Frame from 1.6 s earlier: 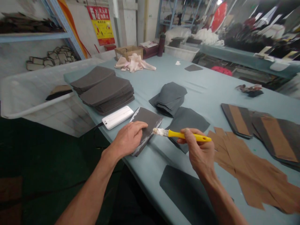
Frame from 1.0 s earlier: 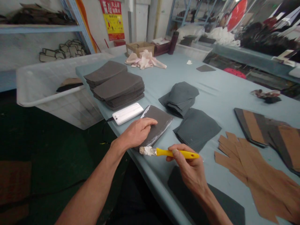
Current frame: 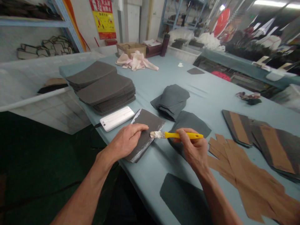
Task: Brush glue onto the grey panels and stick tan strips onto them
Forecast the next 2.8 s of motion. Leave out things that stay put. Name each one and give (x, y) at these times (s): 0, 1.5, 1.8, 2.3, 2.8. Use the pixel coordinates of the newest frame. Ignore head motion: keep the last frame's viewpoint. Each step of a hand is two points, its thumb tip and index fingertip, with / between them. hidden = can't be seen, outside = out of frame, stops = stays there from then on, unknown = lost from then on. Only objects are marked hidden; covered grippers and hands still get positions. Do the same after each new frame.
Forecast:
yellow-handled glue brush: (176, 135) (248, 175) (253, 189) (270, 198) hidden
grey panel: (144, 131) (146, 126) (145, 129) (146, 122) (169, 139)
left hand: (141, 131)/(149, 129) (150, 141)/(150, 133) (150, 138)/(149, 132) (142, 133)/(143, 132) (168, 160)/(154, 159)
right hand: (179, 128)/(176, 132) (271, 172)/(247, 167) (280, 189)/(248, 180) (297, 197)/(266, 196) unknown

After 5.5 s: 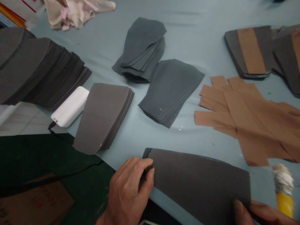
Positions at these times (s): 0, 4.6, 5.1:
grey panel: (199, 184) (191, 176) (187, 177)

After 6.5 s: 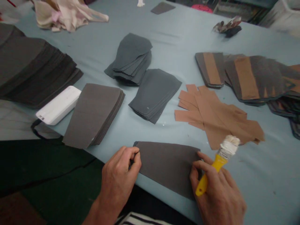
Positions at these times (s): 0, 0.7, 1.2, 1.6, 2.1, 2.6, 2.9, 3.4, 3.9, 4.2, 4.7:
yellow-handled glue brush: (217, 165) (197, 164) (197, 163) (195, 161) (196, 162) (197, 163) (198, 165) (172, 154) (200, 159) (204, 160) (207, 162)
grey panel: (168, 166) (166, 171) (169, 170) (167, 170) (163, 171) (168, 172) (166, 171) (164, 167) (170, 167) (173, 168) (174, 170)
left hand: (135, 153)/(138, 156) (134, 154)/(136, 156) (135, 156)/(135, 154) (135, 156)/(135, 153) (184, 174)/(185, 151) (151, 169)/(152, 146) (151, 169)/(152, 146) (151, 168)/(151, 146) (152, 169)/(151, 145) (151, 170)/(151, 146) (150, 167)/(151, 146)
right hand: (194, 168)/(194, 165) (196, 173)/(183, 167) (193, 169)/(182, 164) (190, 166)/(182, 163) (192, 168)/(181, 162) (192, 168)/(184, 166) (180, 167)/(180, 165) (153, 178)/(160, 159) (173, 181)/(184, 160) (179, 188)/(188, 162) (181, 183)/(191, 159)

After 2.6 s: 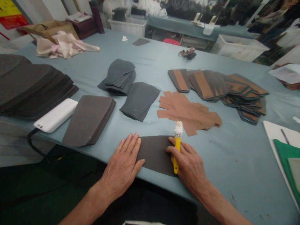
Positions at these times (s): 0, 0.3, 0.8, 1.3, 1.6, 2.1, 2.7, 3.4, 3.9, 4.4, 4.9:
yellow-handled glue brush: (177, 147) (177, 147) (158, 144) (179, 144) (183, 145) (185, 146) (181, 145) (183, 148) (172, 149) (172, 152) (189, 151)
grey panel: (154, 154) (153, 153) (152, 152) (154, 154) (156, 155) (156, 153) (152, 149) (147, 153) (137, 162) (140, 163) (153, 151)
dark teal fabric panel: hidden hidden hidden hidden hidden hidden hidden hidden (136, 163) (138, 164) (146, 158)
left hand: (142, 159)/(141, 140) (142, 158)/(141, 140) (141, 158)/(141, 140) (142, 159)/(141, 140) (142, 159)/(141, 141) (141, 158)/(140, 140) (138, 156)/(141, 140) (127, 163)/(129, 147) (115, 169)/(109, 163) (119, 168)/(115, 157) (125, 139)/(124, 127)
right hand: (174, 152)/(168, 152) (164, 153)/(164, 151) (144, 167)/(148, 148) (162, 169)/(167, 147) (168, 173)/(171, 148) (168, 169)/(173, 145) (165, 169)/(170, 143) (161, 166)/(172, 146) (157, 173)/(162, 152) (156, 170)/(162, 151) (164, 164)/(177, 144)

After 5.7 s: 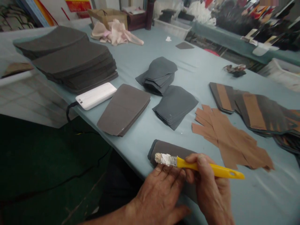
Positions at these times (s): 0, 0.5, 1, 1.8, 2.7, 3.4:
yellow-handled glue brush: (196, 166) (186, 156) (185, 153) (186, 155) (284, 208) (284, 210)
left hand: (194, 211)/(187, 175) (193, 208)/(188, 170) (192, 206)/(188, 168) (193, 207)/(189, 170) (182, 193)/(185, 169) (180, 193)/(185, 169)
right hand: (198, 154)/(185, 163) (182, 144)/(177, 154) (181, 140)/(177, 153) (182, 143)/(175, 154) (299, 199)/(269, 198) (282, 191)/(251, 195)

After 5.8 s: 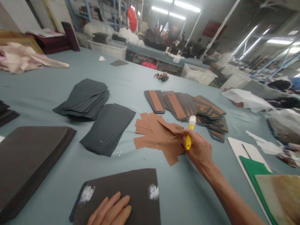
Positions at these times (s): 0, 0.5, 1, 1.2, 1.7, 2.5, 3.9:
yellow-handled glue brush: (190, 133) (187, 130) (191, 122) (201, 125) outside outside (116, 184)
tan strip: (171, 128) (173, 130) (174, 120) (175, 121) (123, 208) outside (102, 205)
right hand: (183, 135)/(181, 134) (176, 133)/(179, 131) (183, 126)/(183, 124) (188, 127)/(189, 125) (146, 223)/(148, 224) outside (107, 194)/(106, 196)

